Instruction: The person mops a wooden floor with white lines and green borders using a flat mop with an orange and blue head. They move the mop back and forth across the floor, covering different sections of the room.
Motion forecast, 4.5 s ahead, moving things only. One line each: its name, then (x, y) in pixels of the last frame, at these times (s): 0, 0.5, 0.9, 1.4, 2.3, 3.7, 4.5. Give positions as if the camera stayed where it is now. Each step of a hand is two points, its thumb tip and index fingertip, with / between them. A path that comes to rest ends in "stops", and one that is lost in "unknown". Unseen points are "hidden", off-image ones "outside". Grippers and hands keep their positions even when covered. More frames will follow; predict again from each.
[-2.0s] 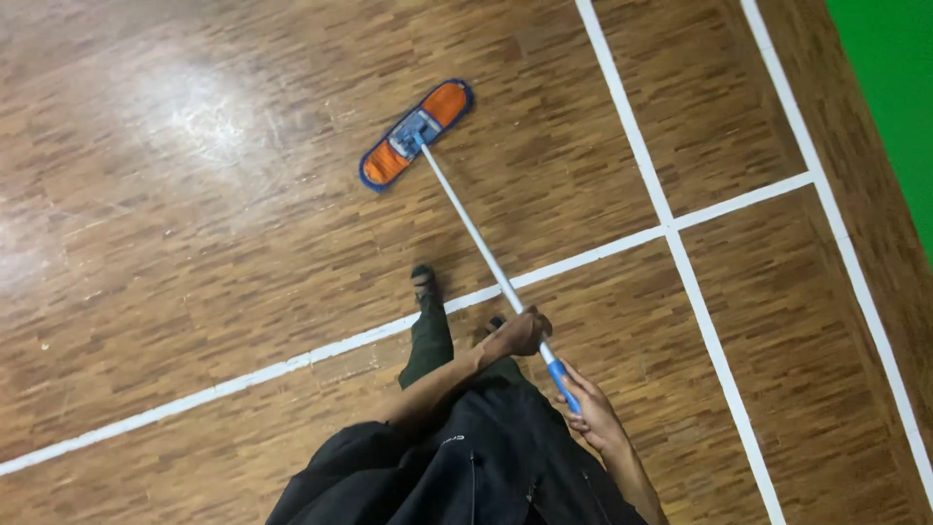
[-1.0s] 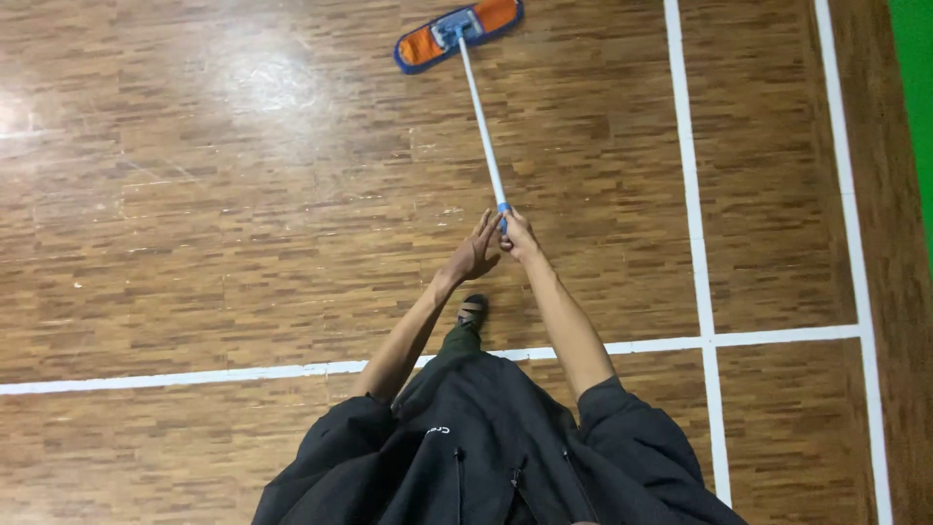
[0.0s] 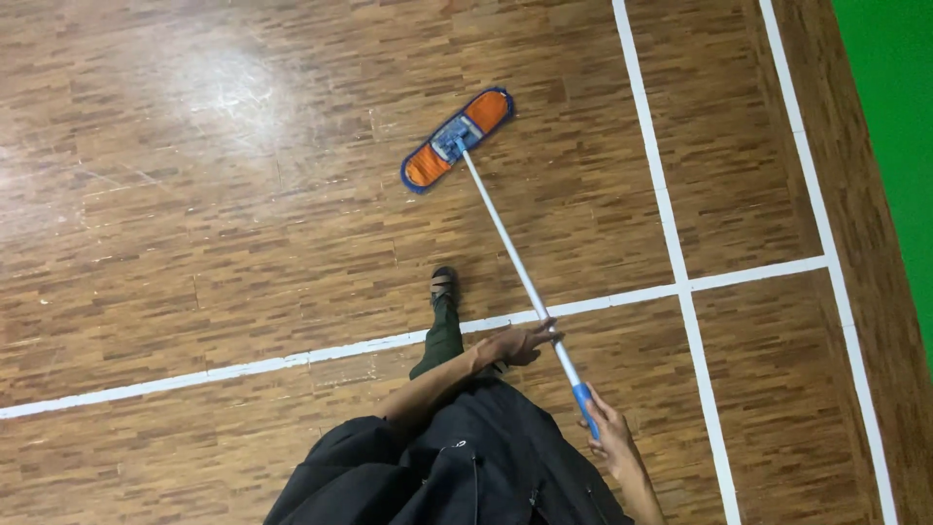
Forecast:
flat mop with orange and blue head: (504, 238) (464, 148) (433, 59) (445, 116) (469, 207) (411, 87) (404, 12)
left hand: (533, 347)/(561, 334) (500, 279)/(515, 246) (468, 250)/(472, 209) (473, 254)/(483, 214) (522, 323)/(531, 307) (447, 227)/(449, 175) (452, 166)/(451, 117)
right hand: (584, 399)/(586, 381) (519, 278)/(523, 266) (482, 163)/(488, 157) (491, 236)/(496, 227) (543, 335)/(541, 320) (485, 211)/(491, 199) (464, 129)/(470, 123)

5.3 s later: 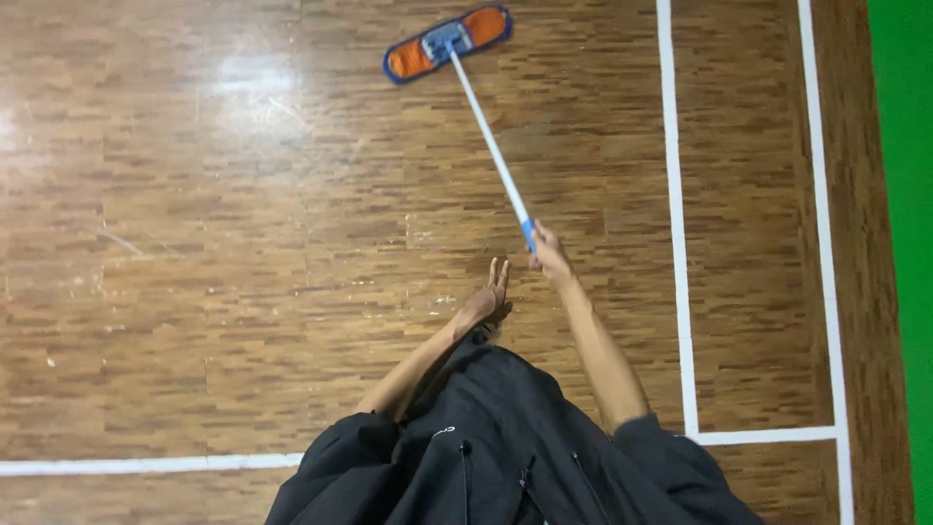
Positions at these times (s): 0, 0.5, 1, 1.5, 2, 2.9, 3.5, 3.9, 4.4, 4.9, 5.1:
flat mop with orange and blue head: (483, 124) (520, 209) (495, 118) outside (473, 70) (474, 119) outside (474, 50) (499, 164) (487, 113) (478, 82)
left hand: (510, 309)/(509, 263) (558, 337)/(559, 327) (530, 237)/(525, 236) (464, 98)/(476, 89) (487, 193)/(501, 180) (502, 245)/(511, 226) (470, 122)/(488, 94) (475, 175)/(499, 153) (527, 291)/(526, 289) (513, 237)/(508, 233) (498, 213)/(507, 209)
right hand: (532, 231)/(535, 220) (565, 361)/(572, 341) (532, 246)/(547, 234) (454, 97)/(472, 87) (491, 198)/(502, 185) (497, 248)/(507, 235) (481, 106)/(489, 100) (492, 171)/(499, 165) (537, 305)/(542, 290) (513, 233)/(520, 221) (499, 200)/(508, 190)

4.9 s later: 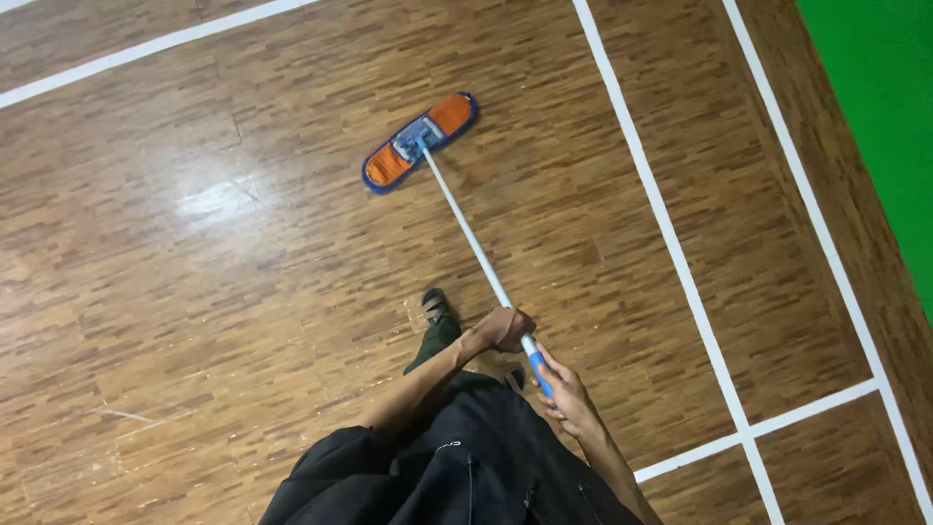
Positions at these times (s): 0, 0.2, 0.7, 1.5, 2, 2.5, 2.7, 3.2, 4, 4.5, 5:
flat mop with orange and blue head: (468, 232) (448, 199) (399, 95) (421, 168) (388, 95) outside outside outside outside outside outside
left hand: (528, 337)/(522, 334) (504, 312)/(512, 304) (448, 215)/(458, 189) (495, 288)/(496, 284) (455, 213)/(462, 187) (414, 88)/(407, 84) (409, 72)/(398, 28) (444, 100)/(459, 69) (429, 54)/(420, 11) (409, 63)/(395, 25) (464, 120)/(475, 86)
right hand: (537, 364)/(537, 340) (511, 330)/(515, 309) (449, 204)/(454, 195) (488, 288)/(491, 272) (453, 201)/(460, 192) (419, 68)/(424, 64) (415, 40)/(422, 37) (467, 100)/(468, 96) (433, 25)/(436, 22) (406, 8)/(412, 6) (474, 80)/(476, 79)

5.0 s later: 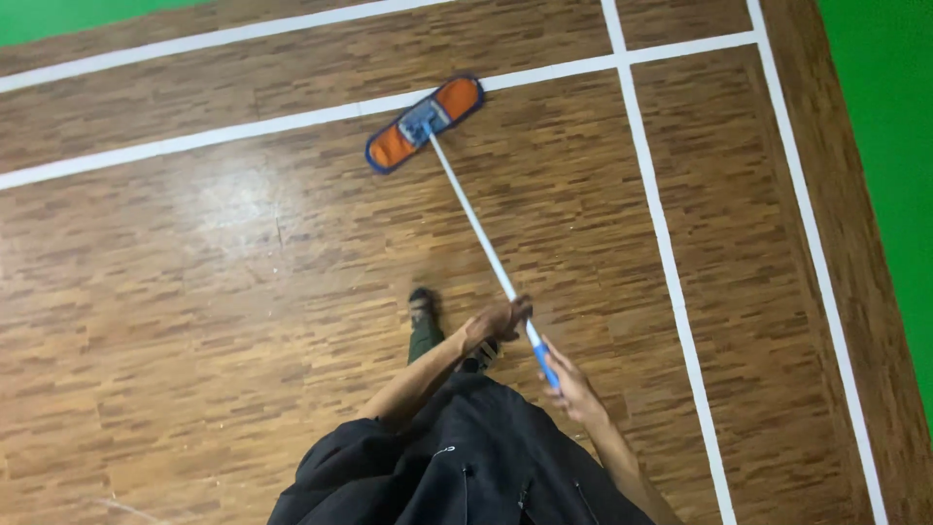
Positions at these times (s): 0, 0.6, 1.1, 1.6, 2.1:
flat mop with orange and blue head: (472, 217) (439, 142) (380, 4) (389, 39) (448, 176)
left hand: (520, 331)/(537, 304) (490, 237)/(501, 220) (424, 173)/(420, 126) (421, 213)/(422, 175) (487, 278)/(496, 242)
right hand: (545, 353)/(545, 334) (494, 247)/(496, 235) (433, 105)/(441, 102) (438, 151)/(447, 144) (509, 312)/(511, 294)

